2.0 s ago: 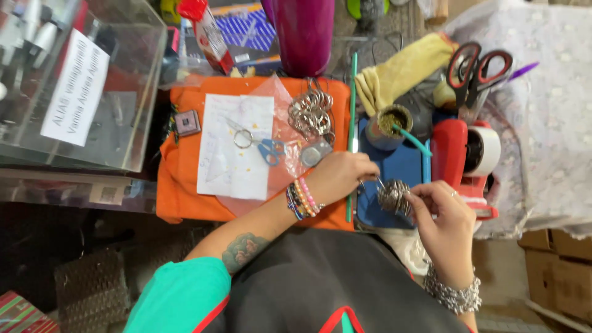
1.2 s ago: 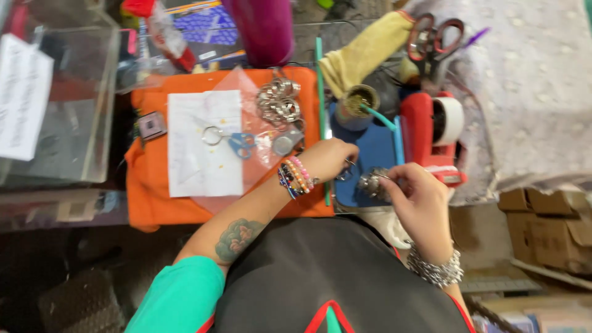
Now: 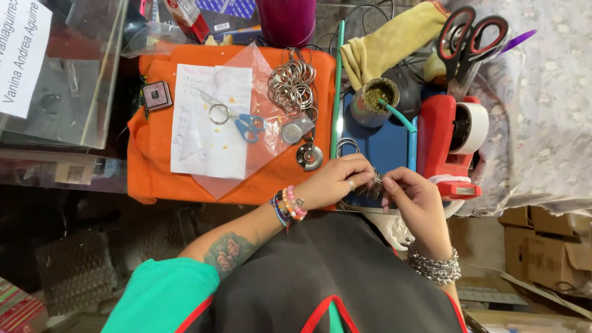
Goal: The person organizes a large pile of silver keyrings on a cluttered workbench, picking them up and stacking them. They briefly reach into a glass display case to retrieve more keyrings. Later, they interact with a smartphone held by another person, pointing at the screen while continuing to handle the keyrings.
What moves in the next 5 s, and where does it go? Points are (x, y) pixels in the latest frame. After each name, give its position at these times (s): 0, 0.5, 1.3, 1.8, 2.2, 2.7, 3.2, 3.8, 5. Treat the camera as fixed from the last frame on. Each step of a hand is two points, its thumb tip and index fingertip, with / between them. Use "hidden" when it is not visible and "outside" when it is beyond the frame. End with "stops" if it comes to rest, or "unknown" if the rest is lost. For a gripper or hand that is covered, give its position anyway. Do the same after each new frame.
bunch of silver keyrings: (372, 186) (368, 180) (368, 183) (370, 177) (373, 180) (365, 179) (370, 179) (357, 191) (348, 170)
left hand: (373, 174)/(370, 185) (364, 164)/(365, 175) (372, 165)/(370, 174) (368, 164)/(372, 166) (373, 165)/(372, 174) (369, 162)/(363, 177) (379, 215)/(379, 144) (363, 211)/(374, 173) (359, 188)/(361, 159)
right hand: (386, 179)/(382, 185) (385, 171)/(379, 175) (380, 168)/(378, 169) (385, 169)/(380, 177) (387, 166)/(379, 182) (389, 165)/(382, 179) (402, 177)/(390, 192) (370, 187)/(371, 198) (368, 176)/(374, 167)

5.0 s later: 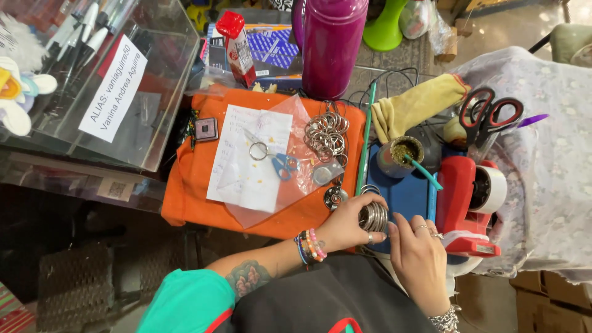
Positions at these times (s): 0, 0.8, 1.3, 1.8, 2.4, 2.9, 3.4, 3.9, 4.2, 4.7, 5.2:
bunch of silver keyrings: (373, 217) (365, 211) (370, 214) (371, 221) (355, 212) (335, 208) (339, 211) (349, 222) (340, 229) (294, 235) (292, 232)
left hand: (382, 236)/(385, 208) (381, 232)/(380, 205) (385, 232)/(383, 208) (388, 230)/(389, 218) (372, 231)/(366, 198) (346, 240)/(346, 193) (353, 219)/(354, 204) (360, 212)/(362, 212) (354, 224)/(355, 223) (308, 228)/(310, 225) (305, 225)/(307, 222)
right hand: (392, 225)/(397, 216) (401, 215)/(402, 206) (374, 243)/(389, 199) (361, 247)/(382, 206) (356, 241)/(370, 204) (348, 223)/(348, 224) (353, 224)/(360, 198) (484, 134)/(489, 80) (472, 120)/(477, 74) outside outside

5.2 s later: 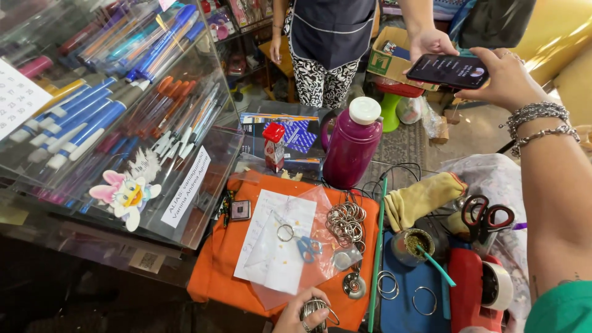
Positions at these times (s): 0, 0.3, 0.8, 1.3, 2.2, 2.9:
right hand: (458, 96)/(470, 50) (455, 99)/(463, 69) (462, 109)/(473, 89) (479, 115)/(497, 84) (495, 129)/(503, 110) (501, 132)/(537, 82)

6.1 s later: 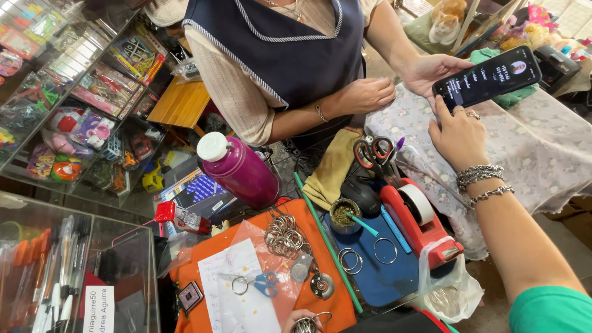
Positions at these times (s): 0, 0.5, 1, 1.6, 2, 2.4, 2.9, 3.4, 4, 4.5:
bunch of silver keyrings: hidden (305, 328) (307, 332) outside outside (303, 311) (315, 316) (327, 315) (356, 278) (358, 289)
right hand: (431, 122)/(437, 97) (435, 124)/(437, 110) (437, 123)/(450, 96) (431, 113)/(460, 85) (448, 122)/(452, 117) (372, 274)/(367, 273) (330, 301)/(330, 300) (336, 300)/(335, 298) (361, 286)/(363, 287) (363, 286)/(368, 295)

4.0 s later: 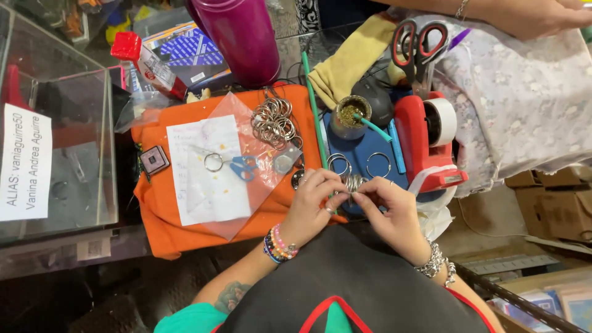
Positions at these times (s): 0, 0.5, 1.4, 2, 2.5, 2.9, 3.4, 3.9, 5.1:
bunch of silver keyrings: (352, 184) (347, 196) (339, 210) (339, 212) (345, 219) (345, 214) (344, 202) (363, 178) (356, 165)
large silver binder ring: hidden hidden hidden hidden hidden hidden (389, 209) (374, 203) (366, 193)
left hand: (348, 196)/(349, 193) (359, 203)/(333, 212) (365, 227)/(360, 187) (358, 226)/(359, 194) (359, 236)/(361, 201) (360, 231)/(359, 203) (348, 218)/(357, 193) (361, 196)/(370, 170) (330, 178)/(334, 150)
right hand: (356, 193)/(357, 194) (354, 194)/(356, 204) (363, 198)/(361, 204) (354, 204)/(355, 208) (347, 214)/(346, 215) (355, 212)/(356, 213) (383, 195)/(393, 197) (380, 190)/(381, 194) (378, 192)/(380, 182)

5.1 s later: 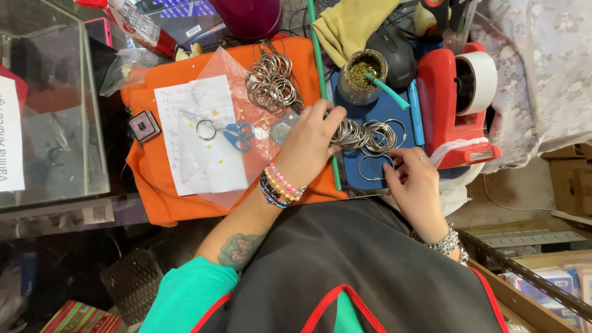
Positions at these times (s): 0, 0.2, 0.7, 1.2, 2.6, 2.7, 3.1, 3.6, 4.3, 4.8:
bunch of silver keyrings: (364, 136) (358, 135) (370, 140) (366, 137) (349, 140) stops
pair of silver keyrings: hidden hidden hidden hidden (189, 123) (172, 124) (213, 101) (181, 97) (166, 103) (166, 103)
large silver binder ring: (375, 167) (375, 167) (375, 168) (371, 168) (363, 170) stops
left hand: (335, 149)/(340, 117) (329, 143)/(330, 105) (353, 160)/(353, 122) (356, 156)/(342, 118) (187, 116)/(185, 105) (165, 117)/(164, 107) (199, 86)/(218, 87) (166, 85)/(180, 80) (205, 132)/(203, 135) (289, 167)/(284, 170)
right hand: (389, 166)/(392, 155) (386, 164)/(392, 155) (385, 168)/(393, 155) (378, 178)/(384, 157) (403, 177)/(403, 172) (411, 176)/(410, 174) (405, 178)/(405, 174) (413, 177)/(414, 176) (410, 182)/(409, 179) (422, 185)/(416, 185)

